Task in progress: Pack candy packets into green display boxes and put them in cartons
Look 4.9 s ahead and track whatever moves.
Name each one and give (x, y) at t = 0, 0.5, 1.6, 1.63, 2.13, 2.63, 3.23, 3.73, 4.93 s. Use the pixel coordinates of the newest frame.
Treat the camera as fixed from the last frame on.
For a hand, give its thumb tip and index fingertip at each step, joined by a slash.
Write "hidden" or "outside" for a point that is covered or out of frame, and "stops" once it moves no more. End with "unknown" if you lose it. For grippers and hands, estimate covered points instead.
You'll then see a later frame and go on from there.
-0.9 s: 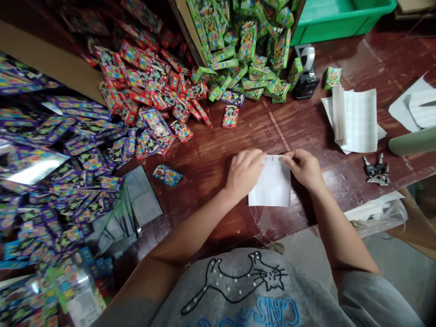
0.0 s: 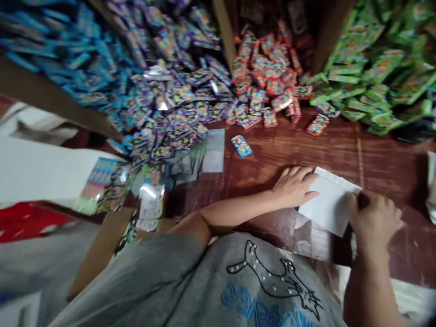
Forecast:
green printed clear display box: hidden (230, 179) (232, 196) (232, 196) (229, 188) (223, 181) (208, 190) (213, 192) (213, 192)
blue candy packet: (241, 146) (241, 146) (241, 146) (241, 146) (241, 146) (241, 146) (241, 146) (247, 158) (248, 164)
purple candy packet: hidden hidden hidden hidden hidden hidden hidden (248, 127) (268, 159)
red candy packet: (317, 124) (317, 124) (317, 124) (317, 124) (317, 124) (317, 124) (317, 124) (317, 124) (292, 153)
left hand: (312, 190)/(314, 174) (242, 202)/(230, 185) (217, 211)/(228, 197) (217, 210)/(228, 196) (212, 206)/(223, 190) (215, 184)/(219, 181) (201, 196)/(178, 176) (243, 159)/(248, 156) (290, 167)/(308, 137)
right hand: (352, 195)/(361, 190) (229, 165)/(224, 154) (230, 190)/(227, 177) (230, 189)/(228, 179) (220, 186)/(223, 167) (220, 172)/(228, 167) (249, 135)/(245, 113) (256, 119)/(254, 114) (329, 124)/(340, 107)

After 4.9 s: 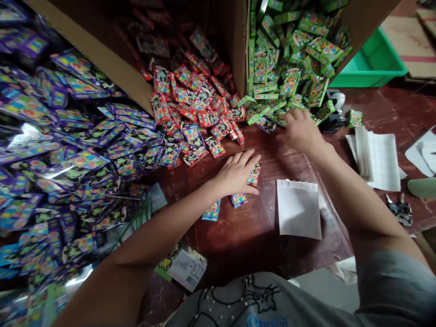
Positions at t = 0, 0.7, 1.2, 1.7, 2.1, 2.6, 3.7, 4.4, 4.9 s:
green printed clear display box: (181, 265) (181, 265) (181, 265) (184, 256) (188, 267) (188, 268) (196, 259) (198, 255) (204, 251)
blue candy packet: (211, 211) (211, 211) (211, 211) (211, 211) (208, 214) (213, 247) hidden hidden hidden
purple candy packet: (238, 198) (238, 198) (238, 198) (238, 198) (234, 215) (228, 236) (224, 242) hidden hidden
red candy packet: (254, 174) (253, 184) (246, 188) (246, 188) hidden hidden hidden (233, 231) (230, 234)
green candy packet: hidden (275, 177) (264, 183) (262, 177) (260, 185) stops
left hand: (257, 190)/(261, 156) (251, 199)/(253, 173) (189, 279)/(209, 234) (197, 270)/(187, 231) (206, 271)/(182, 247) (204, 277)/(185, 245) (213, 267)/(196, 234) (215, 264)/(202, 230) (218, 263)/(204, 229)
right hand: (273, 138)/(276, 121) (268, 163)/(273, 155) (263, 196)/(255, 167) (255, 165)/(276, 159) (215, 220)/(209, 183) (222, 259)/(209, 227) (230, 257)/(214, 236) (239, 248)/(222, 230) (235, 265)/(212, 232)

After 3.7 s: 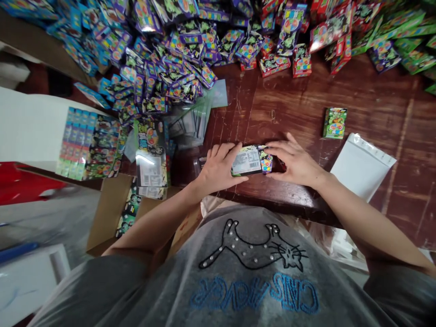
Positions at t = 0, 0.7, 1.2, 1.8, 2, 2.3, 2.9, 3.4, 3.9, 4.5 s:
green printed clear display box: (236, 163) (239, 160) (245, 159) (255, 159) (253, 157) (257, 156) (282, 165) (277, 174) (280, 172) (291, 180)
red candy packet: hidden (272, 161) (269, 160) (277, 153) hidden hidden hidden hidden hidden hidden
green candy packet: (334, 123) (334, 123) (334, 123) (297, 146) (286, 147) (290, 143) (295, 132) hidden hidden hidden
left hand: (243, 178)/(242, 145) (246, 176)/(249, 143) (249, 177)/(250, 143) (259, 175)/(258, 141) (260, 174)/(259, 140) (267, 173)/(259, 138) (280, 152)/(279, 147) (273, 160)/(270, 148) (273, 148)/(272, 139) (294, 156)/(289, 156)
right hand: (265, 175)/(259, 152) (275, 173)/(267, 151) (266, 183)/(262, 145) (295, 162)/(289, 130) (288, 163)/(279, 151) (288, 161)/(282, 136) (299, 139)/(288, 126) (289, 161)/(289, 151) (294, 161)/(294, 149) (307, 161)/(304, 160)

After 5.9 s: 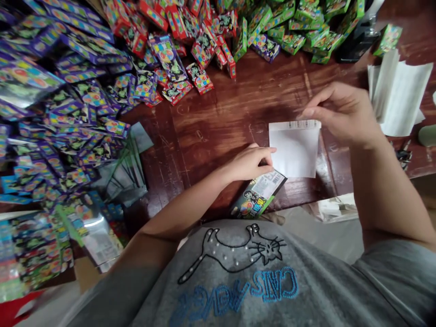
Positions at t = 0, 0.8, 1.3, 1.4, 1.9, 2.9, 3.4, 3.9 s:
white sticker sheet: (294, 149) (286, 156) stops
green printed clear display box: (259, 193) (234, 213) (179, 184) (193, 185) (207, 217) (207, 222) (199, 229) (79, 233)
left hand: (269, 168)/(269, 170) (243, 189)/(239, 181) (161, 192)/(143, 164) (177, 201)/(167, 180) (207, 200)/(202, 188) (210, 200)/(208, 193) (206, 201)/(206, 198) (52, 298)/(26, 301)
right hand: (301, 116)/(306, 112) (250, 183)/(238, 160) (240, 183)/(258, 145) (237, 176)/(255, 146) (225, 192)/(231, 160) (226, 193)/(224, 169) (208, 199)/(206, 188) (82, 181)/(82, 174)

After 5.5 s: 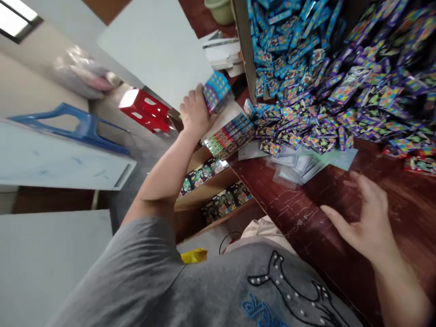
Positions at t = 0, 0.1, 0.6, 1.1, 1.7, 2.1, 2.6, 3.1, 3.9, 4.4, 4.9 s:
green printed clear display box: (220, 88) (231, 99) (230, 128) (229, 124) (229, 124) (229, 124) (229, 124) (229, 124) (229, 124) (229, 124) hidden
stack of filled display boxes: (213, 96) (225, 107) (234, 135) (235, 131) stops
green printed clear display box: hidden hidden hidden hidden (322, 157) (333, 208) (364, 209) (348, 216) (339, 223) (337, 212) (351, 214)
flat green printed display box: hidden hidden hidden hidden hidden (318, 188) (327, 229) stops
left hand: (225, 109)/(198, 85) (234, 117)/(212, 92) (235, 117)/(220, 106) (325, 179)/(319, 161) (305, 169)/(318, 154) (321, 189)/(331, 178) (354, 214)/(360, 203) (344, 257)/(352, 244) (369, 224)/(381, 208) (362, 208)/(361, 206) (364, 224)/(340, 220)
right hand: (326, 210)/(362, 176) (326, 208)/(355, 176) (293, 183)/(301, 164) (339, 175)/(335, 169) (363, 210)/(372, 184) (368, 209)/(391, 198) (414, 227)/outside (359, 229)/(371, 197) (390, 214)/(386, 206) (377, 209)/(380, 207) unknown

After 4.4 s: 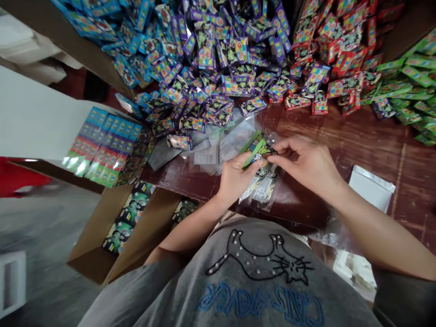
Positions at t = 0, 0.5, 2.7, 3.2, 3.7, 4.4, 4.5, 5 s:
green printed clear display box: (260, 171) (268, 168) (275, 163) (275, 163) (275, 163) (275, 163) (275, 163) (276, 172)
handful of blue candy packets: hidden hidden hidden (334, 126) (343, 131) stops
blue candy packet: hidden hidden hidden (312, 146) (318, 158) (327, 175) (329, 169) (322, 175)
purple candy packet: hidden hidden (323, 84) (334, 164) (338, 170) (336, 174) (338, 173) (337, 181)
left hand: (265, 161)/(266, 159) (266, 174)/(258, 178) unknown

